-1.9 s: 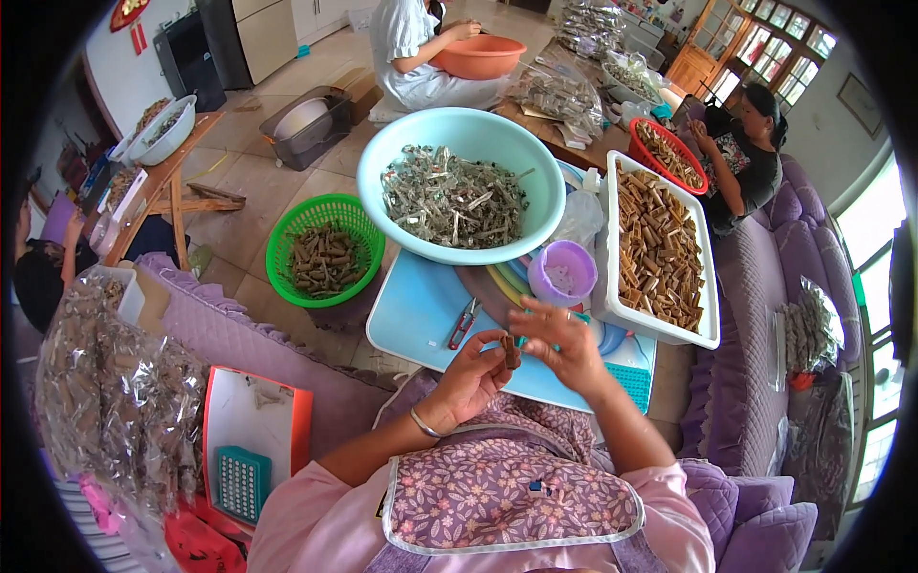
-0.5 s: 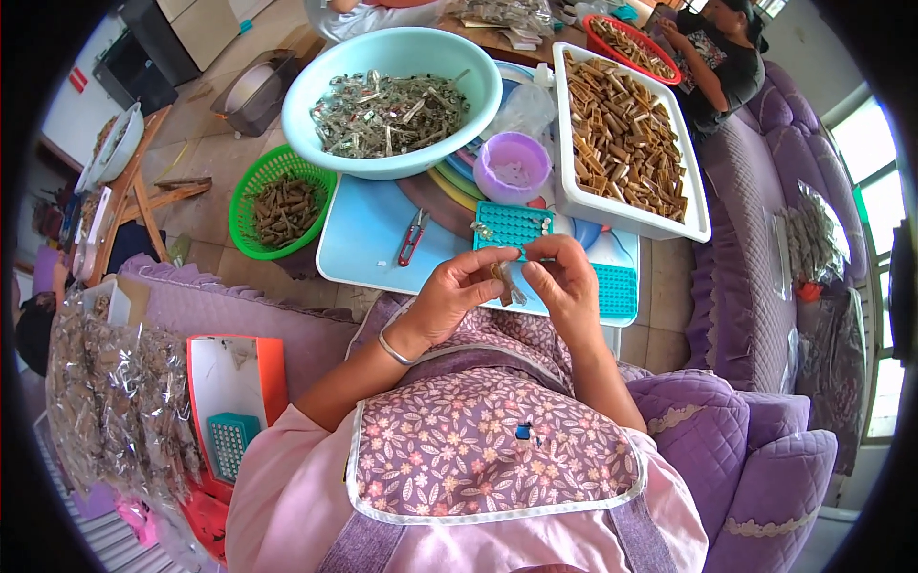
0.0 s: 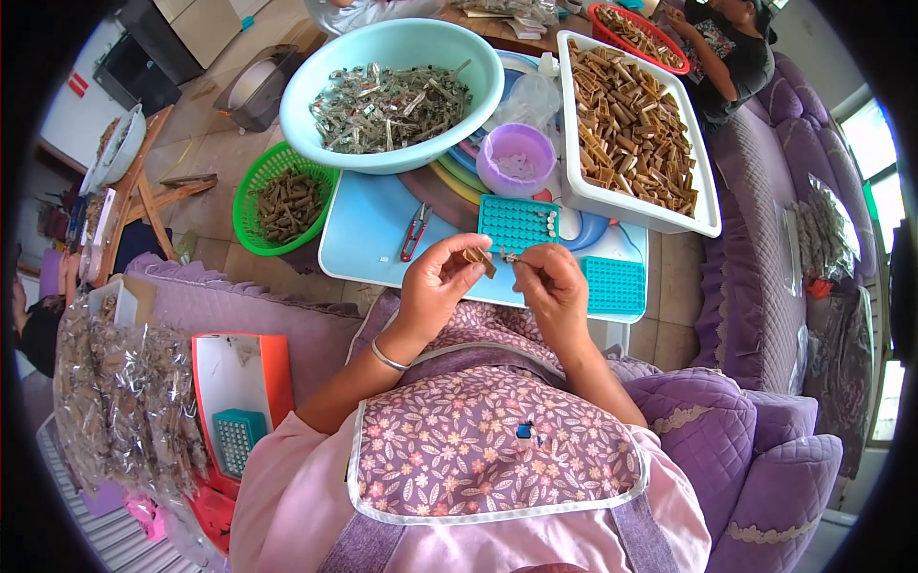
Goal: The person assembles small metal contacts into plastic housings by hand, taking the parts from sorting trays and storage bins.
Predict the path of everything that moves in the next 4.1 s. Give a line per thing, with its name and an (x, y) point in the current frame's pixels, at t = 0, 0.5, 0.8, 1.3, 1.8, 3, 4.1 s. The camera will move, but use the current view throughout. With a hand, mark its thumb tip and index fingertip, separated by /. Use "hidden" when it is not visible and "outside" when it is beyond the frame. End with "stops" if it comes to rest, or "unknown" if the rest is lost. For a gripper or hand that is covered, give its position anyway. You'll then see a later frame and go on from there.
brown plastic housing: (479, 259) (479, 266) (479, 276) (482, 281) (486, 283) (477, 274) (496, 289)
small wired metal contact: (508, 258) (488, 268) (486, 278) (492, 286) (491, 284) (469, 266) hidden
left hand: (484, 268)/(485, 240) (489, 281)/(492, 244) (487, 288)/(496, 254) (489, 295)/(500, 261) (491, 292)/(497, 269) (460, 264)/(469, 251) (495, 280)/(500, 269)
right hand: (517, 270)/(522, 265) (497, 281)/(503, 281) (497, 290)/(501, 290) (499, 299)/(500, 300) (497, 301)/(500, 295) (489, 294)/(480, 276) (516, 279)/(516, 271)

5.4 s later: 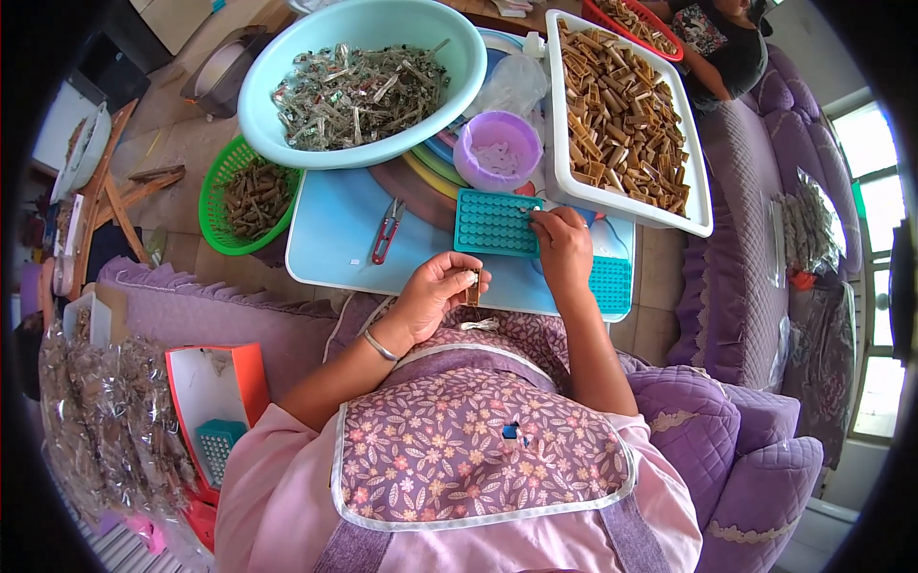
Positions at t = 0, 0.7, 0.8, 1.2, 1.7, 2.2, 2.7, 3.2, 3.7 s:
brown plastic housing: (473, 288) (468, 288) (467, 303) (473, 287) (457, 286) (467, 277) (462, 261) (469, 289) (472, 301)
brown plastic housing cover: hidden hidden hidden hidden hidden (472, 249) (519, 226) hidden hidden
left hand: (470, 275)/(476, 266) (468, 279)/(472, 270) (466, 290)/(470, 279) (468, 276)/(476, 266) (452, 269)/(462, 260) (457, 264)/(458, 251) (451, 248)/(451, 239) (464, 275)/(468, 263) (466, 286)/(475, 273)
right hand: (537, 225)/(538, 218) (481, 281)/(482, 277) (482, 292)/(484, 287) (517, 246)/(533, 223) (618, 107)/(617, 102) (482, 265)/(496, 257) (533, 237)/(525, 230) (480, 287)/(477, 272) (484, 289)/(487, 282)

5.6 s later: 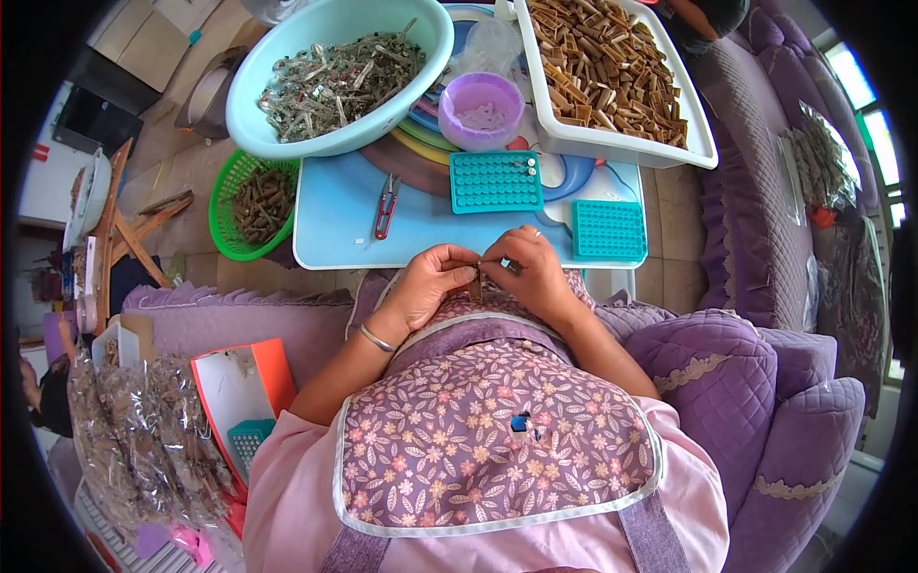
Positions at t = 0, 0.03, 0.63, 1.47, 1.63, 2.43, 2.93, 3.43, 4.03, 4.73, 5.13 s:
brown plastic housing: (478, 284) (478, 284) (471, 282) (466, 215) (467, 215) (483, 221) (484, 216) (483, 211) (481, 195) (495, 227) (474, 223)
brown plastic housing cover: hidden hidden hidden hidden hidden (484, 196) (483, 196) (484, 192) (485, 190) (500, 226) (477, 223)
left hand: (472, 268)/(476, 258) (473, 268)/(476, 258) (469, 270)/(471, 259) (456, 201)/(455, 189) (454, 202)/(450, 191) (472, 208)/(473, 197) (472, 199)/(472, 190) (471, 197)/(469, 185) (477, 198)/(471, 179) (484, 234)/(482, 208) (462, 223)/(463, 207)
right hand: (490, 267)/(493, 261) (489, 270)/(492, 263) (475, 269)/(490, 262) (483, 233)/(489, 235) (482, 231)/(488, 234) (500, 194)/(491, 185) (496, 195)/(494, 185) (496, 202)/(501, 190) (497, 200)/(501, 190) (498, 239)/(498, 216) (475, 238)/(480, 213)

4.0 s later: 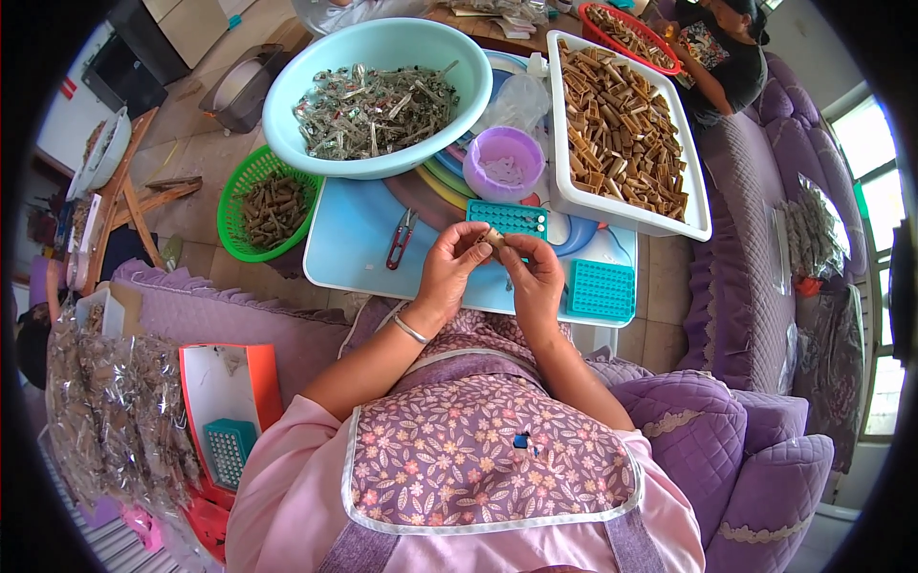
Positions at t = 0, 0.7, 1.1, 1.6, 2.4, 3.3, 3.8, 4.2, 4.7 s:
brown plastic housing: (492, 244) (502, 275) (482, 269) (446, 264) (459, 265) (461, 265) (468, 269) (469, 270) (474, 281)
brown plastic housing cover: (496, 239) (507, 276) (485, 269) (448, 264) (461, 265) (463, 265) (470, 269) (470, 270) (474, 281)
left hand: (488, 245)/(485, 227) (491, 281)/(494, 257) (471, 267)/(473, 252) (436, 253)/(445, 241) (447, 256)/(457, 240) (445, 251)/(459, 238) (453, 255)/(465, 243) (454, 256)/(466, 243) (462, 264)/(471, 253)
right hand: (505, 250)/(510, 242) (503, 286)/(507, 266) (482, 283)/(489, 261) (492, 165)/(491, 169) (529, 143)/(526, 139) (491, 253)/(476, 238) (485, 250)/(480, 248) (480, 260)/(479, 241) (486, 273)/(489, 264)

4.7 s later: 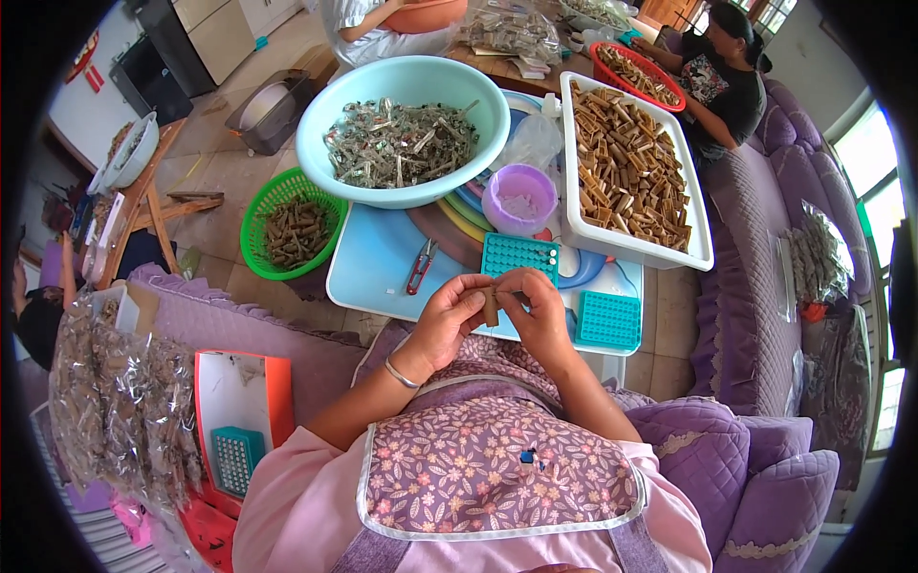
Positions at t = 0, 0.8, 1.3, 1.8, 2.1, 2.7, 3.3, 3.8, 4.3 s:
brown plastic housing: (491, 307) (404, 314) hidden hidden hidden hidden hidden hidden hidden
brown plastic housing cover: (491, 307) (404, 314) hidden hidden hidden hidden hidden hidden hidden
wired metal contact strips: hidden hidden hidden hidden hidden (361, 95) (381, 112) (400, 118) (472, 275)
left hand: (480, 290)/(489, 280) (394, 307)/(402, 285) (257, 194)/(242, 182) (367, 149)/(371, 145) (352, 118)/(355, 112) (362, 88)/(367, 79) (374, 107)/(375, 97) (380, 114)/(380, 104) (434, 259)/(432, 231)
right hand: (502, 299)/(505, 291) (471, 322)/(478, 303) (484, 322)/(487, 313) (477, 337)/(480, 330) (476, 342)/(479, 335) (477, 345)/(479, 342) (481, 347)/(483, 342) (477, 345)/(481, 343) (542, 303)/(520, 247)

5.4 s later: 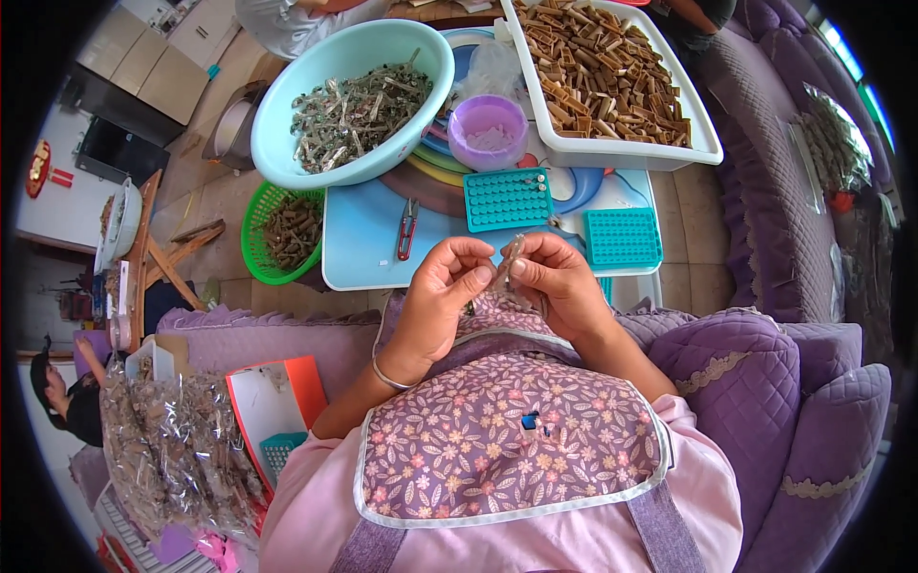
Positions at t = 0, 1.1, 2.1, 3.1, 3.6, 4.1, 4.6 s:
wired metal contact strips: (508, 266) (497, 264) (513, 264) (515, 261) (505, 263) (534, 234) (504, 258)
left hand: (487, 269)/(485, 249) (472, 265)/(487, 268) (491, 293)/(484, 299) (505, 275)/(503, 249) (492, 265)/(493, 244) (500, 283)/(502, 276) (494, 269)/(494, 248)
right hand: (519, 263)/(515, 251) (519, 253)/(516, 245) (543, 238)/(554, 213) (535, 233)/(534, 226) (525, 268)/(520, 254) (545, 238)/(540, 234) (525, 259)/(520, 252)

